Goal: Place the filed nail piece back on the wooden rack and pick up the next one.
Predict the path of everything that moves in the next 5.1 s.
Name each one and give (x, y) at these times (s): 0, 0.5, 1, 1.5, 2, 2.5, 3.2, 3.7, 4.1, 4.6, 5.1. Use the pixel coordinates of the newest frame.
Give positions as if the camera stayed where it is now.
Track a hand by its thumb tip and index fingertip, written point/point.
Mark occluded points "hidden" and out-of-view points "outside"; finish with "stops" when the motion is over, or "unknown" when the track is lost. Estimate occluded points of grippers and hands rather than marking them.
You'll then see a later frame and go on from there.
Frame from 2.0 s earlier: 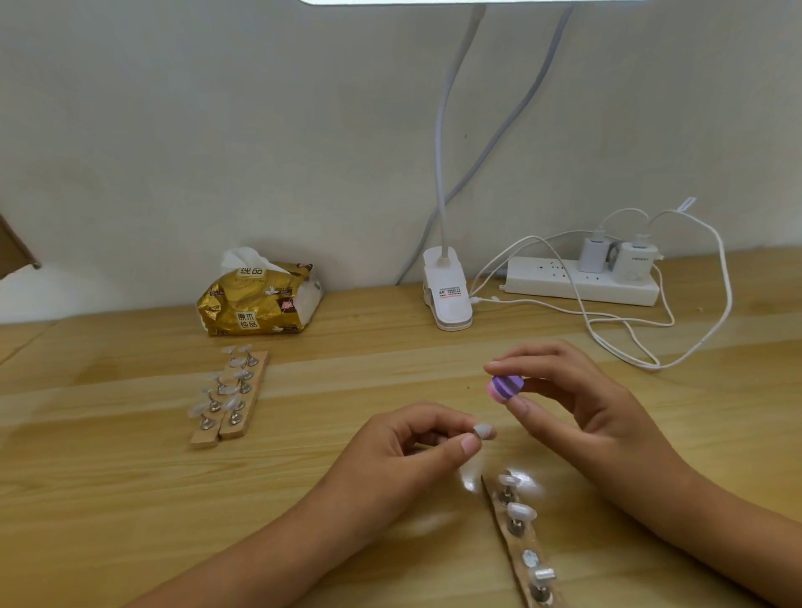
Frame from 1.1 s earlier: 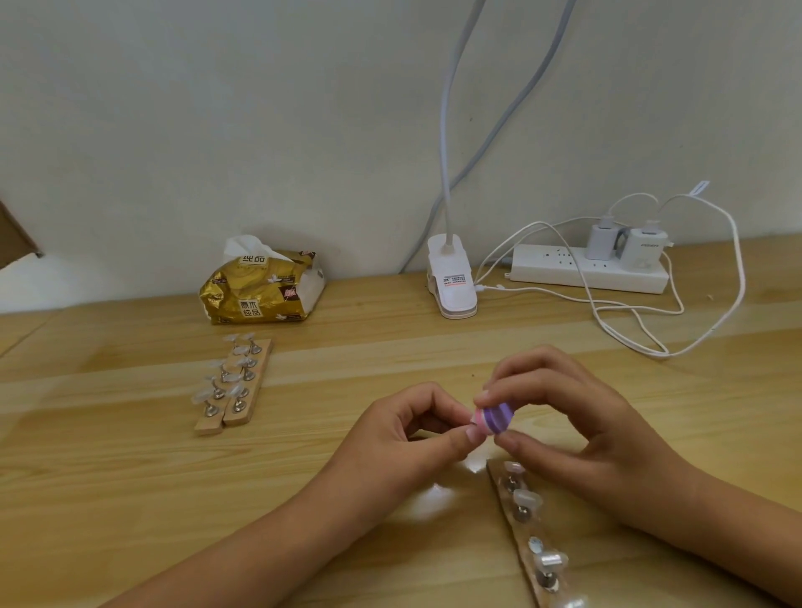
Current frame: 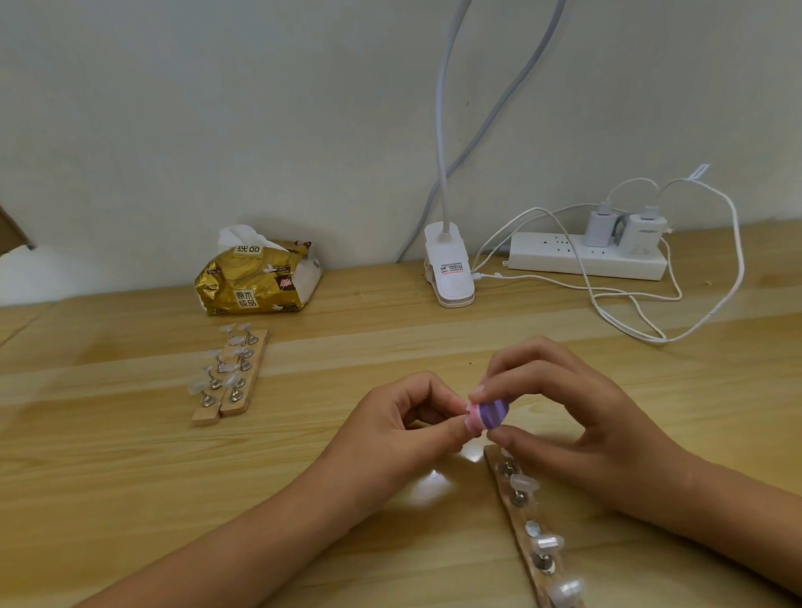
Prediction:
pink and purple nail buffer block: (489, 414) (501, 375) (489, 402) (489, 395) (494, 382) (486, 399) (501, 372) (504, 373) (501, 376) (497, 386) (495, 388)
false nail on metal stand: (471, 417) (471, 399) (473, 412) (474, 411) (472, 402) (473, 414) (471, 395) (480, 404) (475, 397) (480, 403) (475, 396)
left hand: (484, 426)/(475, 422) (479, 415)/(477, 408) (481, 415)/(478, 413) (481, 420)/(476, 419) (474, 415)/(477, 411) (483, 416)/(479, 417) (487, 418)/(477, 407) (481, 420)/(479, 416) (480, 415)/(476, 409) stops
right hand: (489, 418)/(474, 388) (497, 394)/(487, 356) (495, 409)/(473, 378) (492, 410)/(473, 378) (497, 400)/(482, 363) (498, 401)/(471, 379) (521, 393)/(504, 352) (516, 393)/(508, 351) (514, 392)/(506, 354) (509, 404)/(501, 363) (504, 406)/(498, 368)

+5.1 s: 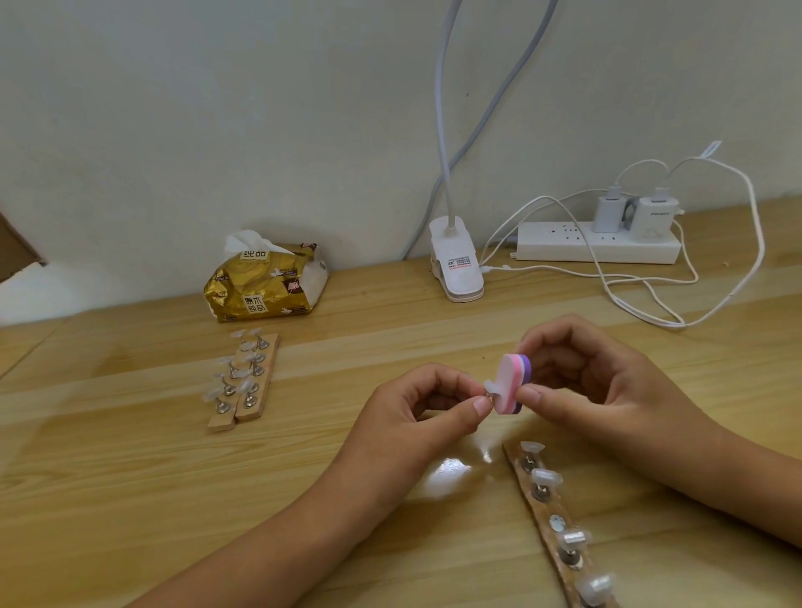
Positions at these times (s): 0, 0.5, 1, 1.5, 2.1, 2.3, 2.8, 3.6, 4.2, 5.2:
pink and purple nail buffer block: (511, 382) (517, 368) (505, 400) (504, 418) (505, 391) (504, 395) (507, 381) (506, 382) (525, 348) (501, 393)
false nail on metal stand: (491, 391) (491, 392) (487, 407) (486, 402) (486, 396) (485, 399) (488, 399) (486, 399) (487, 388) hidden
left hand: (495, 407)/(492, 401) (491, 405)/(488, 399) (502, 410)/(506, 413) (499, 408)/(505, 411) (495, 408)/(490, 406) (494, 413)/(491, 409) (496, 411)/(492, 409) (494, 410)/(490, 410) (484, 401)/(491, 397) (484, 399)/(503, 413)
right hand: (522, 400)/(514, 361) (528, 383)/(519, 343) (519, 395)/(495, 384) (513, 413)/(497, 403) (512, 400)/(499, 380) (513, 403)/(498, 384) (522, 392)/(497, 377) (516, 394)/(496, 379) (537, 360)/(516, 334) (518, 392)/(487, 387)

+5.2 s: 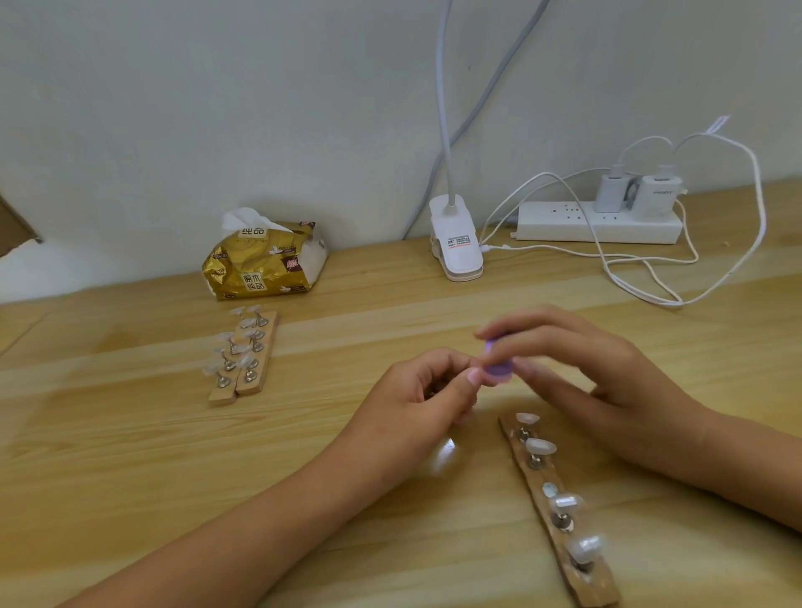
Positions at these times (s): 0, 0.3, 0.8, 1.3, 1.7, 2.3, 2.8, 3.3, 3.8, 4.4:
pink and purple nail buffer block: (497, 366) (498, 361) (516, 334) (495, 380) (499, 370) (514, 339) (510, 345) (509, 372) (504, 376) (503, 358)
left hand: (481, 373)/(499, 386) (480, 373)/(496, 386) (478, 368)/(497, 379) (480, 376)/(497, 387) (480, 371)/(498, 382) (478, 361)/(492, 360) (496, 388)/(497, 385) (492, 383)/(491, 386) (497, 382)/(492, 387) (495, 390)/(489, 393)
right hand: (515, 365)/(484, 360) (516, 356)/(484, 354) (531, 340)/(494, 317) (520, 374)/(474, 374) (520, 360)/(478, 357) (523, 350)/(500, 327) (518, 357)/(495, 330) (516, 368)/(490, 356) (506, 380)/(489, 359) (505, 361)/(483, 348)

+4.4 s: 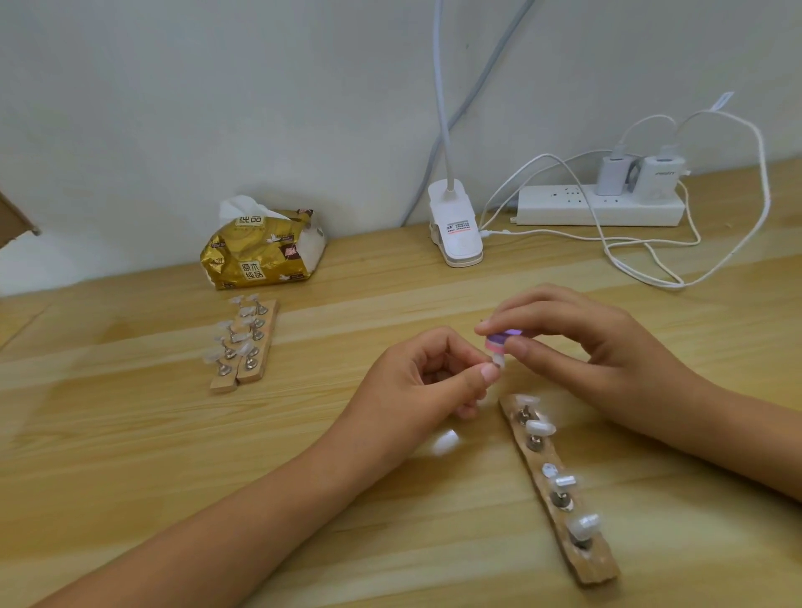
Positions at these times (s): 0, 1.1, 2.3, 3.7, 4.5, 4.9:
pink and purple nail buffer block: (503, 341) (504, 344) (535, 288) (533, 293) (535, 293) (523, 322)
false nail on metal stand: (497, 362) (489, 357) (549, 456) (566, 454) stops
false nail on metal stand: (563, 489) (563, 489) (563, 489) (580, 484) (470, 342) (475, 337)
left hand: (495, 373)/(488, 377) (496, 371)/(497, 368) (546, 442)/(530, 444) (586, 501)/(566, 473) (503, 360)/(478, 357) (488, 345)/(511, 342)
right hand: (505, 344)/(482, 331) (512, 356)/(493, 333) (547, 295)/(530, 274) (547, 297)/(522, 280) (557, 288)/(527, 274) (546, 323)/(503, 298)

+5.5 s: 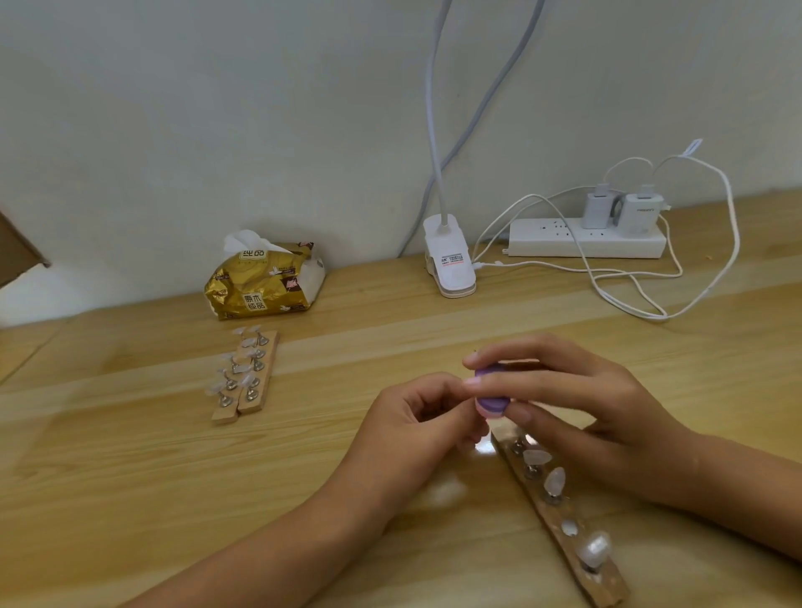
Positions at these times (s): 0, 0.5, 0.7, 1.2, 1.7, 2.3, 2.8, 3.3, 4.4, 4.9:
pink and purple nail buffer block: (491, 394) (493, 383) (502, 350) (503, 399) (506, 392) (503, 379) (505, 370) (497, 379) (500, 370) (502, 366)
false nail on metal stand: (478, 379) (487, 385) (491, 387) hidden hidden (496, 393) stops
left hand: (494, 402)/(499, 409) (497, 401)/(505, 412) (498, 403)/(507, 402) (497, 408)/(496, 414) (498, 407)/(497, 416) (495, 404)/(492, 414) (496, 407)/(485, 410) (496, 409)/(477, 411) stops
right hand: (505, 390)/(467, 367) (496, 379)/(469, 363) (515, 356)/(481, 339) (507, 392)/(478, 373) (504, 391)/(482, 375) (517, 376)/(486, 361) (522, 362)/(488, 352) (521, 364)/(485, 354) (520, 369)/(486, 349) (518, 367)/(485, 344)

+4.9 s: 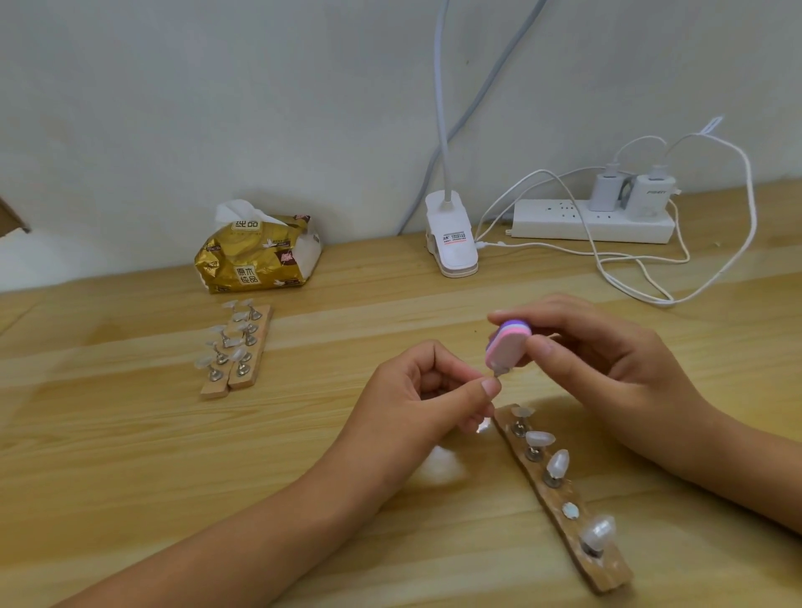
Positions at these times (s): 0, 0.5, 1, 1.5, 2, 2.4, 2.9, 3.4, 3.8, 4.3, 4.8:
false nail on metal stand: (497, 371) (498, 370) (493, 367) (496, 368) (500, 369) (502, 371) (497, 367) (487, 356) (486, 359) (493, 370) (491, 374)
left hand: (497, 387)/(479, 389) (494, 386)/(476, 387) (495, 382)/(479, 387) (492, 382)/(474, 387) (496, 387)/(478, 388) (498, 389)/(482, 391) (494, 385)/(476, 388) (489, 374)/(495, 357) (491, 379)/(498, 380) (496, 384)/(495, 394) (496, 383)/(489, 401)
right hand: (524, 345)/(489, 321) (524, 345)/(493, 323) (513, 350)/(493, 331) (506, 348)/(496, 329) (518, 343)/(493, 326) (518, 345)/(492, 326) (513, 354)/(495, 335) (529, 328)/(505, 312) (538, 335)/(506, 308) (517, 350)/(492, 326) (529, 353)/(493, 334)

